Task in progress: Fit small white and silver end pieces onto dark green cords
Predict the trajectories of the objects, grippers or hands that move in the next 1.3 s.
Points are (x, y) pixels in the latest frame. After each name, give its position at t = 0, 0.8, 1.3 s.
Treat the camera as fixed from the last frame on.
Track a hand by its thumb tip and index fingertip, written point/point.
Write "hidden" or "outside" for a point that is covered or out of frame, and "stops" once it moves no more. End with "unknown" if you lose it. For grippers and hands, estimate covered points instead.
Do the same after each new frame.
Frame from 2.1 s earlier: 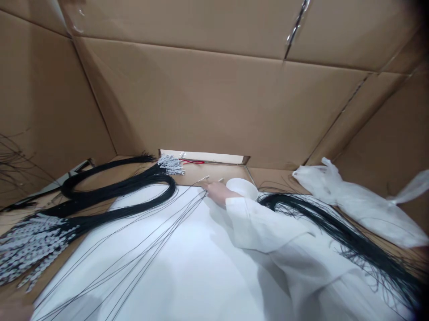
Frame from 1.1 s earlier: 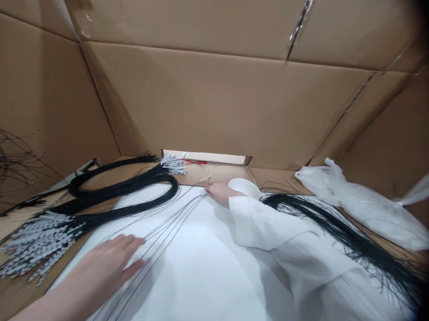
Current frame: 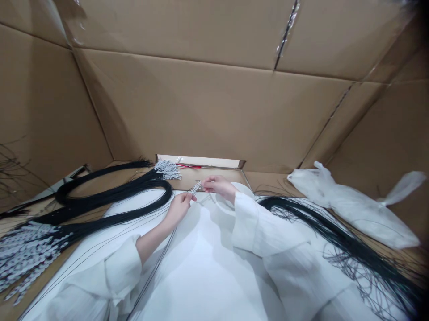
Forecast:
bunch of dark cords with white and silver beaded ends: (174, 232) (174, 232) (165, 226)
left hand: (193, 194)/(196, 201) (195, 193)/(195, 202) (190, 188)/(188, 191)
right hand: (200, 186)/(203, 187) (191, 191)/(194, 189) (194, 177)/(193, 178)

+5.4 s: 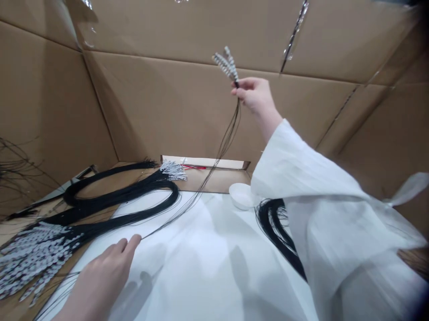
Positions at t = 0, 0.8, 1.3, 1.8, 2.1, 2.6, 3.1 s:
bunch of dark cords with white and silver beaded ends: (208, 177) (344, 85) (303, 145) (227, 137) (224, 132) (235, 137) (229, 169)
left hand: (115, 265)/(137, 245) (254, 156)/(250, 155) (219, 121)/(220, 128) (226, 143)/(222, 147) (198, 129)/(197, 133) (154, 142)/(152, 143) (170, 186)/(166, 185)

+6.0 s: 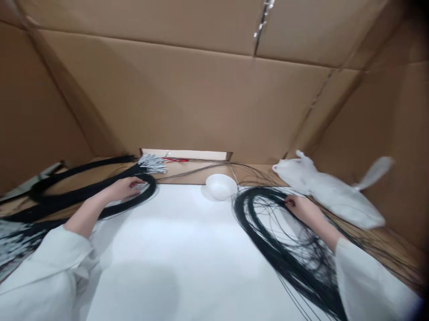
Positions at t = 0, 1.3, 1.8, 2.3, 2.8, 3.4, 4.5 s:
bunch of dark cords with white and silver beaded ends: (204, 168) (192, 170) (199, 169) (202, 167) (206, 165) (209, 165) (205, 168)
single dark green cord: (285, 202) hidden hidden (297, 176) (292, 180) (296, 185) (218, 218)
left hand: (141, 192)/(143, 184) (128, 193)/(123, 197) (139, 188)/(137, 184) (156, 178)/(154, 174) (177, 180)/(175, 176) (182, 175)/(182, 171) (230, 260)/(236, 262)

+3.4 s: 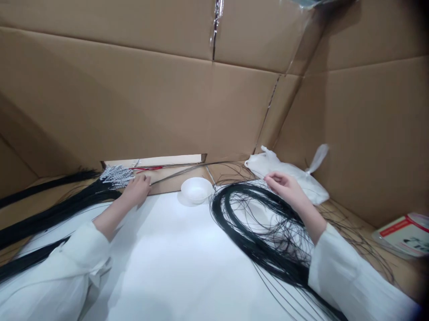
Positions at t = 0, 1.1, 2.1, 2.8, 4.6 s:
single dark green cord: (261, 179) (193, 226) (179, 230) (202, 219) (199, 224)
left hand: (155, 186)/(154, 181) (208, 268)/(216, 267) (189, 255)/(195, 262) (254, 233)/(259, 236) (218, 229)/(223, 228)
right hand: (265, 179)/(265, 183) (226, 251)/(230, 258) (259, 254)/(262, 249) (287, 255)/(281, 259) unknown

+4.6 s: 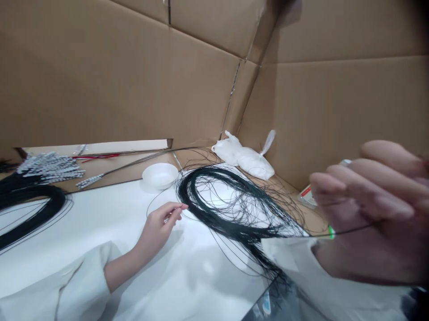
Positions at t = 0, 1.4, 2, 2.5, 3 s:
single dark green cord: (151, 203) (155, 224) (157, 223) (113, 217) (118, 238)
left hand: (180, 208)/(186, 207) (147, 193)/(150, 211) (129, 184)/(135, 189) (87, 181)/(105, 173) (111, 186)/(125, 179)
right hand: (399, 134)/(397, 194) (188, 154)/(189, 155) (284, 146)/(290, 144) unknown

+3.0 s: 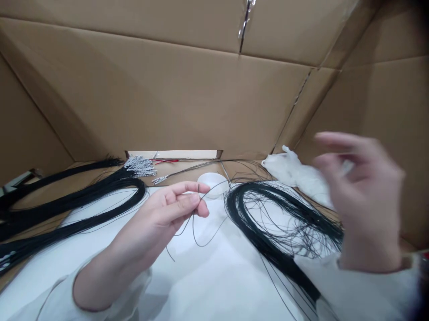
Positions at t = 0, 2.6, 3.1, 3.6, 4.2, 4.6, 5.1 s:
single dark green cord: (206, 243) hidden (201, 240) (234, 235) (232, 214) (240, 224) (205, 221)
right hand: (291, 174)/(291, 148) (306, 200)/(300, 203) (276, 217)/(275, 221) (283, 197)/(265, 194) (388, 192)/(366, 186) unknown

